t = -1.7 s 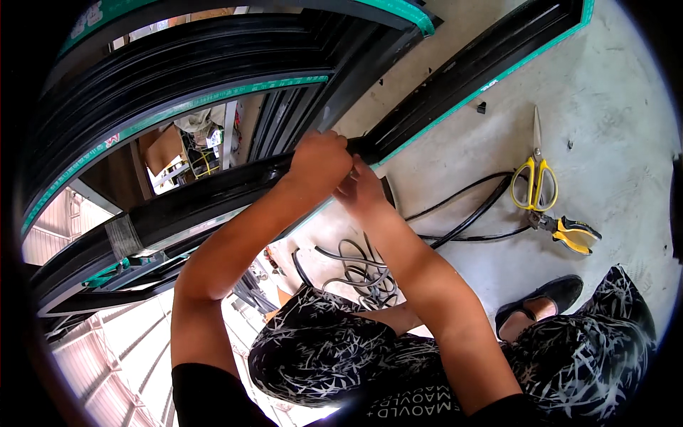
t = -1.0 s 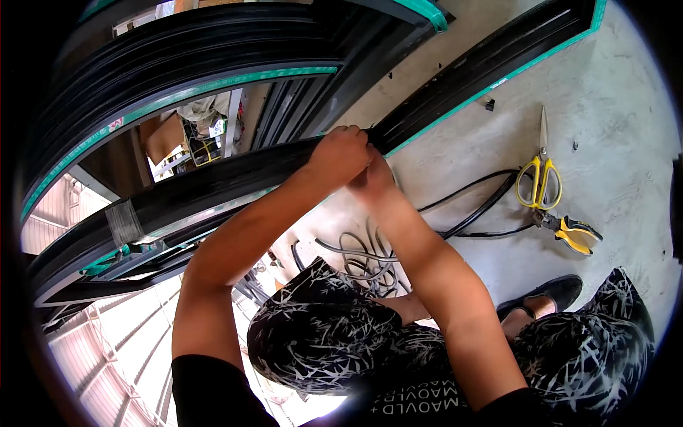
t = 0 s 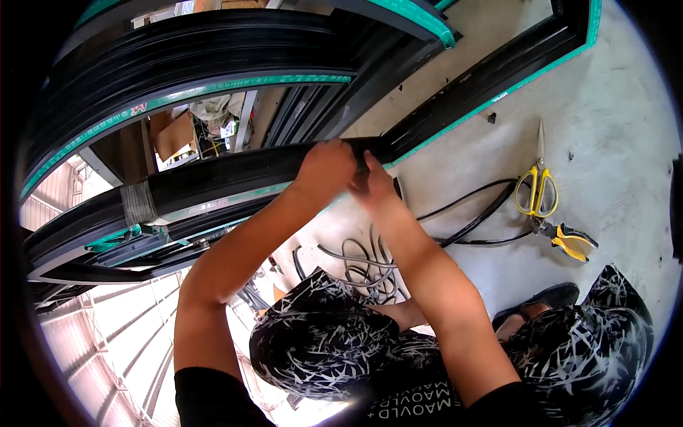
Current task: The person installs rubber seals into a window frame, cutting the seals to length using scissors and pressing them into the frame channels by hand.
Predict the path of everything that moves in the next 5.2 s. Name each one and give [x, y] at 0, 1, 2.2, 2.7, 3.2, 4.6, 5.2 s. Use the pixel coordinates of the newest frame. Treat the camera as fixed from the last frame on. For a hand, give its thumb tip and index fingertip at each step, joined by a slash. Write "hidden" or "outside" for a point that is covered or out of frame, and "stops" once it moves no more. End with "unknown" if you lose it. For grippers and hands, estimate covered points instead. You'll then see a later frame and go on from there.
black rubber seal strip: [479, 219] [479, 219] [479, 219] [479, 219] [479, 219] [481, 223] [540, 137]
left hand: [339, 165]/[342, 161] [315, 168]/[323, 156] [315, 177]/[321, 160] [300, 180]/[306, 160] [304, 176]/[310, 157] [407, 232]/[403, 225] [391, 192]/[387, 179]
right hand: [364, 152]/[357, 152] [352, 148]/[345, 150] [334, 154]/[329, 158] [325, 155]/[325, 158] [340, 168]/[327, 177] [459, 246]/[459, 241] unknown

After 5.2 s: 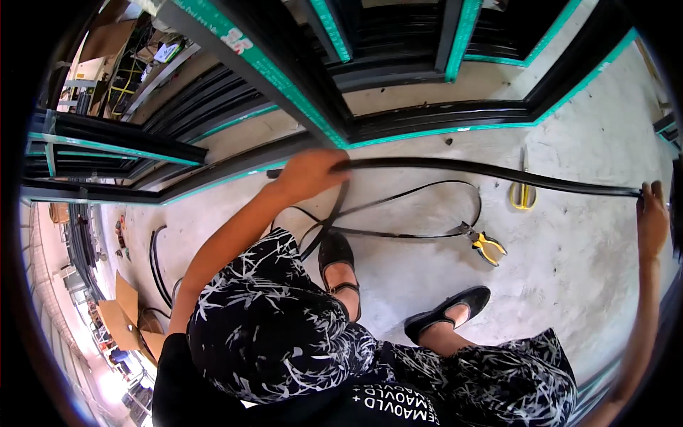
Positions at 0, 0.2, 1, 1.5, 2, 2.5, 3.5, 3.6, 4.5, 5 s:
black rubber seal strip: [480, 169] [488, 175] [540, 249] [574, 304] [572, 271] [626, 275] hidden hidden hidden hidden
left hand: [347, 174]/[341, 162] [356, 150]/[350, 135] [475, 196]/[467, 193] [534, 266]/[528, 254] [507, 240]/[502, 232] [590, 146]/[589, 141] unknown
right hand: [647, 199]/[648, 184] [613, 225]/[614, 228] [589, 220]/[589, 211] [610, 207]/[613, 201] [613, 191]/[617, 182] unknown

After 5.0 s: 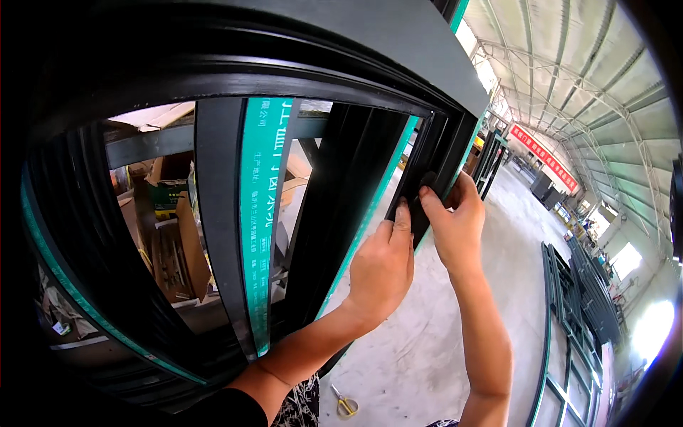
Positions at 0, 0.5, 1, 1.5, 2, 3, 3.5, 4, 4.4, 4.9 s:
yellow-handled scissors: [344, 402] [344, 402] [344, 402] [344, 402] [344, 402] [344, 402] [344, 402] [344, 402] [343, 398] [408, 378]
black rubber seal strip: [418, 222] [436, 197] [441, 193] [421, 199] [420, 205] [409, 181] [399, 232] [364, 331] [352, 353] [388, 351]
left hand: [409, 238]/[403, 201] [427, 198]/[424, 154] [430, 191]/[427, 152] [416, 216]/[402, 218] [414, 223]/[399, 225] [416, 187]/[409, 206] [396, 230]/[396, 245] [353, 290]/[363, 299] [342, 354]/[331, 396] [383, 352]/[386, 349]
right hand: [426, 188]/[439, 187] [434, 170]/[444, 180] [447, 158]/[446, 165] [445, 138]/[452, 152] [452, 130]/[456, 134] [443, 127]/[450, 137] [432, 212]/[441, 199] [395, 390]/[398, 389] [340, 407]/[342, 402] [396, 388]/[407, 379]

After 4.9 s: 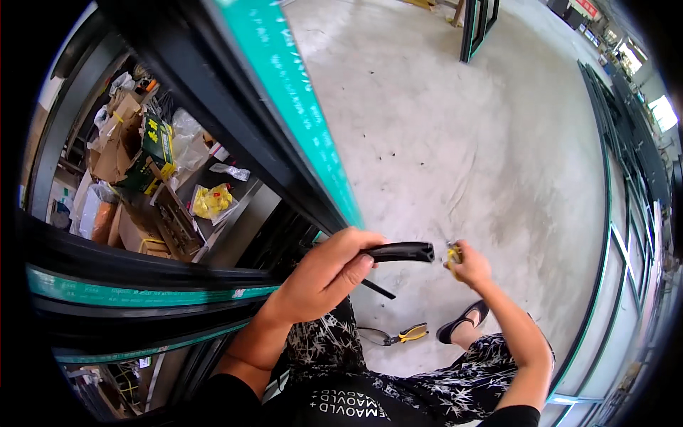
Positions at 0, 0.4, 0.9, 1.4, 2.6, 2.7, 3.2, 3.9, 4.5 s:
yellow-handled scissors: [452, 254] [489, 299] [495, 309] [464, 326] [479, 319] [470, 320] [467, 324] [447, 261] [428, 297]
black rubber seal strip: [382, 253] [387, 260] [388, 272] [387, 294] [397, 296] [396, 300] [396, 311] [342, 219] [246, 77]
left hand: [369, 260]/[380, 248] [376, 266]/[380, 254] [389, 288]/[408, 253] [401, 302]/[417, 278] [392, 302]/[408, 284] [394, 307]/[410, 289] [392, 320]/[408, 302] [357, 227]/[368, 185] unknown
right hand: [445, 264]/[457, 247] [472, 314]/[495, 265] [475, 320]/[497, 273] [468, 330]/[478, 282] [479, 323]/[487, 281] [474, 323]/[475, 285] [469, 328]/[469, 294] [451, 263]/[453, 254] [301, 184]/[329, 151]

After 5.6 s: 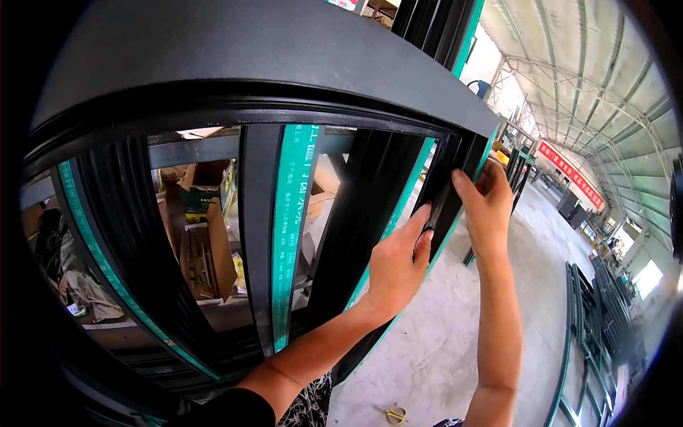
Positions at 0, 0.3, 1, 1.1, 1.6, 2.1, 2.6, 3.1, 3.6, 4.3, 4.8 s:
black rubber seal strip: [432, 226] [434, 229] [435, 227] [435, 226] [436, 226] [437, 221] [422, 269] [410, 289] [395, 311] [402, 288] [399, 290]
left hand: [429, 238]/[426, 211] [430, 239]/[430, 211] [429, 233]/[428, 205] [430, 234]/[431, 206] [430, 234]/[430, 209] [428, 221]/[427, 196] [437, 179]/[431, 187] [441, 187]/[432, 188] [438, 198]/[432, 216] [439, 192]/[429, 206] [440, 195]/[428, 206]
right hand: [457, 174]/[468, 170] [452, 191]/[464, 177] [454, 180]/[463, 176] [455, 179]/[463, 175] [454, 177]/[460, 176] [451, 177]/[455, 179] [447, 178]/[459, 191] [454, 155]/[472, 164] [456, 147]/[474, 159] [456, 146]/[475, 159] [448, 142]/[473, 152]

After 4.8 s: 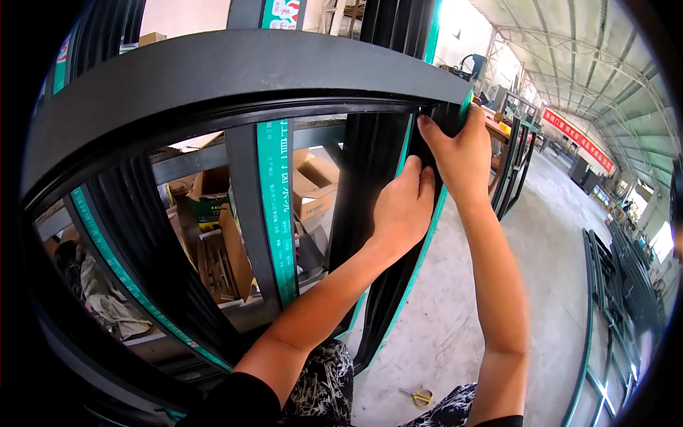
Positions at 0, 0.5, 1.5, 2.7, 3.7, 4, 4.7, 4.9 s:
yellow-handled scissors: [418, 396] [418, 396] [418, 396] hidden [438, 350] [485, 293] [444, 174] [440, 169]
black rubber seal strip: [399, 267] [397, 268] [394, 277] [393, 241] [392, 237] [396, 238] [388, 298] [385, 306]
left hand: [428, 170]/[419, 182] [428, 169]/[418, 182] [410, 202]/[407, 215] [403, 250]/[395, 260] [401, 252]/[389, 263] [404, 253]/[393, 262] [399, 267]/[395, 260] [400, 268]/[395, 262]
right hand: [427, 117]/[456, 124] [440, 108]/[447, 111] [439, 231]/[444, 220] [403, 398]/[408, 393] [430, 346]/[431, 349] [465, 309]/[466, 278] [399, 173]/[391, 160] [392, 170]/[387, 155]

